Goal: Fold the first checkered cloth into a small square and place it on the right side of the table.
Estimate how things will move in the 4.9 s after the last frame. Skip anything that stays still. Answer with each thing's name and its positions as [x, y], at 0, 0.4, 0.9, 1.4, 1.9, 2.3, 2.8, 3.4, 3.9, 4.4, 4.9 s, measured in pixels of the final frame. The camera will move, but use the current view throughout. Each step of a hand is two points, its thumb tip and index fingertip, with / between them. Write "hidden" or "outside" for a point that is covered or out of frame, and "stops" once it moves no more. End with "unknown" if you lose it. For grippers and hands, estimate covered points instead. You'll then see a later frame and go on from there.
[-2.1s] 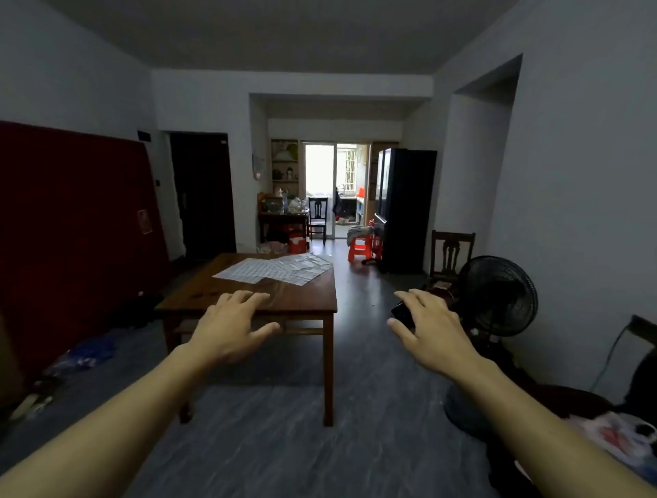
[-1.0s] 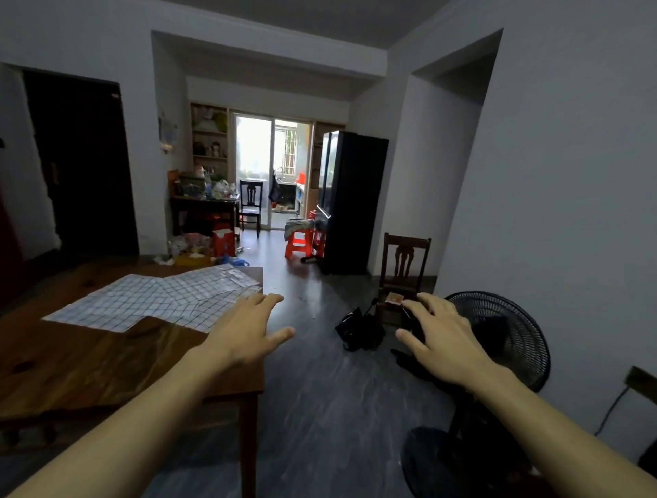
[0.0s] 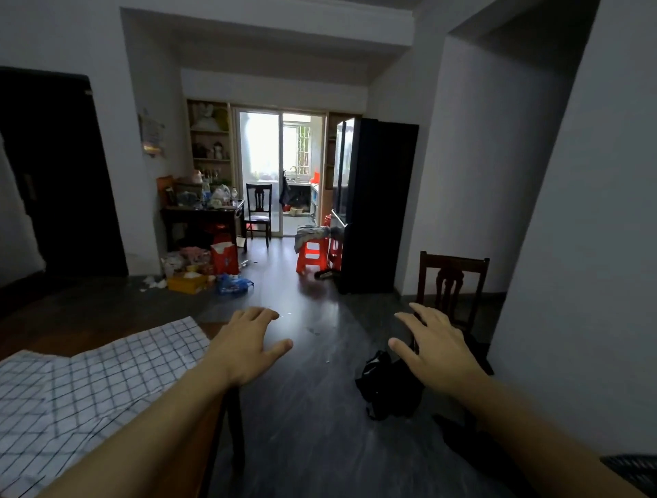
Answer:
left hand: [293, 339]/[280, 310] [279, 277]/[271, 264] [276, 254]/[268, 245] [239, 243]/[228, 237] [196, 236]/[183, 234] [172, 247]/[153, 247] [159, 263]/[141, 269] [149, 298]/[137, 311] [164, 301]/[162, 312] [180, 306]/[176, 317] [189, 314]/[183, 324]
right hand: [390, 335]/[397, 307] [345, 268]/[352, 254] [316, 241]/[318, 232] [269, 228]/[267, 222] [218, 221]/[213, 216] [184, 227]/[174, 224] [151, 244]/[135, 244] [123, 279]/[101, 283] [125, 294]/[108, 304] [154, 298]/[141, 306] [188, 309]/[174, 318]

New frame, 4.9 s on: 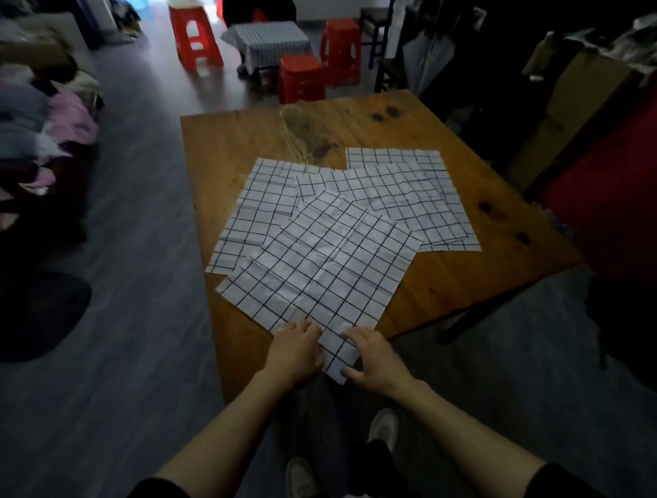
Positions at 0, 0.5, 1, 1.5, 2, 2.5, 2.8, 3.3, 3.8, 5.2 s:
white checkered cloth: [322, 272] [322, 274] [329, 272] [347, 266] [367, 274] [378, 280] [366, 277] [362, 291] [362, 294] [354, 288]
left hand: [323, 348]/[320, 329] [332, 363]/[329, 344] [319, 362]/[315, 333] [286, 325]/[289, 318] [308, 298]/[311, 295] [338, 250]/[340, 249] [329, 228]/[330, 227] [330, 243]/[328, 235] [346, 261]/[342, 254] [340, 321]/[343, 294]
right hand: [340, 369]/[342, 329] [345, 392]/[343, 349] [378, 346]/[376, 344] [415, 313]/[416, 314] [458, 290]/[459, 295] [476, 263]/[475, 265] [448, 243]/[448, 245] [432, 249]/[433, 239] [418, 258]/[415, 247] [400, 323]/[396, 295]

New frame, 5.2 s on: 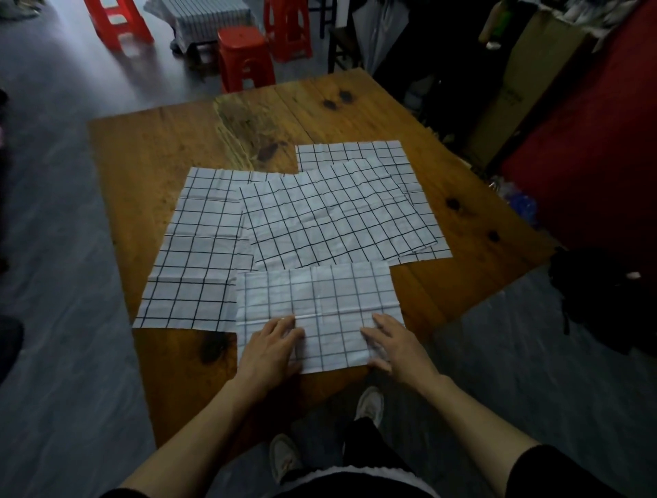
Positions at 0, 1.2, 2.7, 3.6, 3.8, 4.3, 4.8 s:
white checkered cloth: [318, 314] [321, 317] [327, 282] [395, 277] [413, 286] [363, 271] [346, 265]
left hand: [302, 369]/[303, 333] [265, 372]/[275, 345] [295, 288]/[293, 262] [307, 263]/[309, 261] [320, 269]/[325, 271] [285, 210]/[282, 210] [296, 226]/[296, 221]
right hand: [370, 359]/[363, 326] [342, 356]/[341, 319] [349, 274]/[347, 269] [454, 242]/[460, 240] [475, 237]/[474, 235] [412, 197]/[412, 196] [387, 212]/[388, 211]

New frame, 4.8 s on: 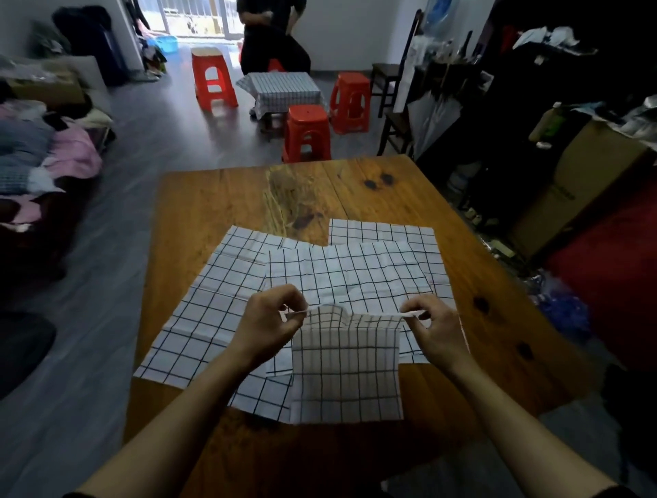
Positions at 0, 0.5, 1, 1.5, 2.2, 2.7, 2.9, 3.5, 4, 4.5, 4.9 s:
white checkered cloth: [347, 365] [353, 373] [352, 375] [348, 376] [348, 377] [349, 378] [347, 379] [348, 356] [361, 334] [347, 346] [354, 344]
left hand: [304, 313]/[304, 310] [315, 398]/[315, 380] [336, 358]/[337, 332] [344, 370]/[349, 332] [319, 364]/[318, 339] [315, 352]/[316, 327] [315, 341]/[315, 333] [340, 312]/[341, 309] [330, 302]/[329, 305] [333, 294]/[331, 294] [340, 306]/[338, 307]
right hand: [402, 313]/[402, 313] [408, 373]/[396, 363] [386, 355]/[382, 333] [349, 364]/[350, 330] [378, 354]/[377, 328] [378, 349]/[375, 331] [382, 348]/[375, 335] [354, 319]/[355, 321] [379, 308]/[378, 315] [380, 323]/[380, 319] [379, 321]/[381, 316]

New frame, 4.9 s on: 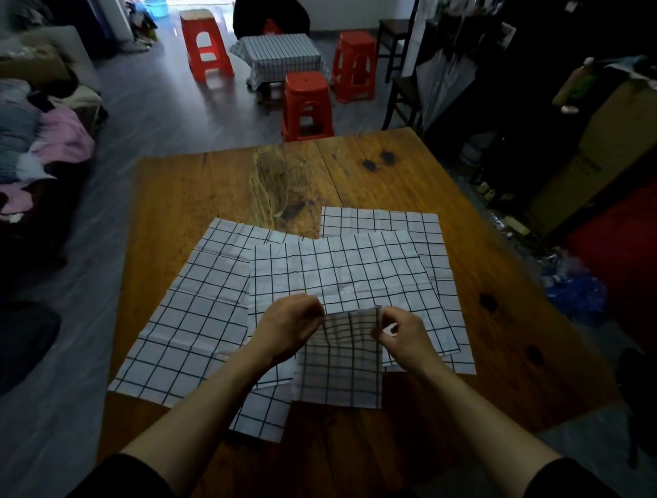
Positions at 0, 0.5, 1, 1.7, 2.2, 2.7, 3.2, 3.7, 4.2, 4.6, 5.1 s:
white checkered cloth: [340, 359] [333, 358] [334, 372] [321, 376] [323, 374] [330, 374] [325, 373] [347, 332] [493, 388] outside outside
left hand: [323, 318]/[321, 319] [317, 315]/[317, 317] [318, 358]/[317, 355] [306, 406]/[314, 359] [292, 405]/[295, 360] [302, 371]/[304, 334] [301, 345]/[303, 342] [311, 325]/[309, 322] [445, 361]/[447, 356] outside outside
right hand: [369, 331]/[371, 326] [371, 348]/[369, 337] [363, 362]/[363, 351] [331, 380]/[321, 339] [350, 372]/[349, 333] [353, 357]/[353, 335] [351, 346]/[347, 343] [380, 326]/[378, 324] [543, 395]/[546, 393] outside outside

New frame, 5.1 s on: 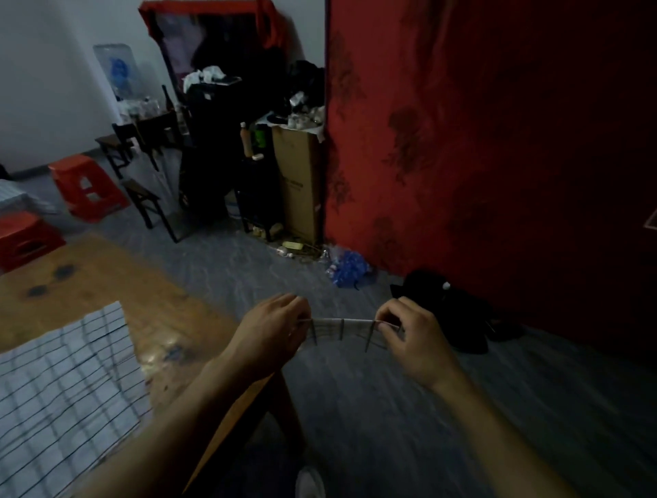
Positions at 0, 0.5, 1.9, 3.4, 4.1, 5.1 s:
white checkered cloth: [344, 331] [343, 230] [246, 163] [75, 195] [36, 237] [49, 255]
left hand: [307, 325]/[305, 324] [321, 231]/[316, 229] [230, 167]/[229, 166] [58, 204]/[58, 200] [13, 248]/[15, 246] [52, 255]/[21, 266]
right hand: [377, 324]/[379, 326] [366, 223]/[364, 221] [255, 155]/[255, 152] [70, 187]/[71, 185] [11, 232]/[10, 232] [49, 252]/[30, 264]

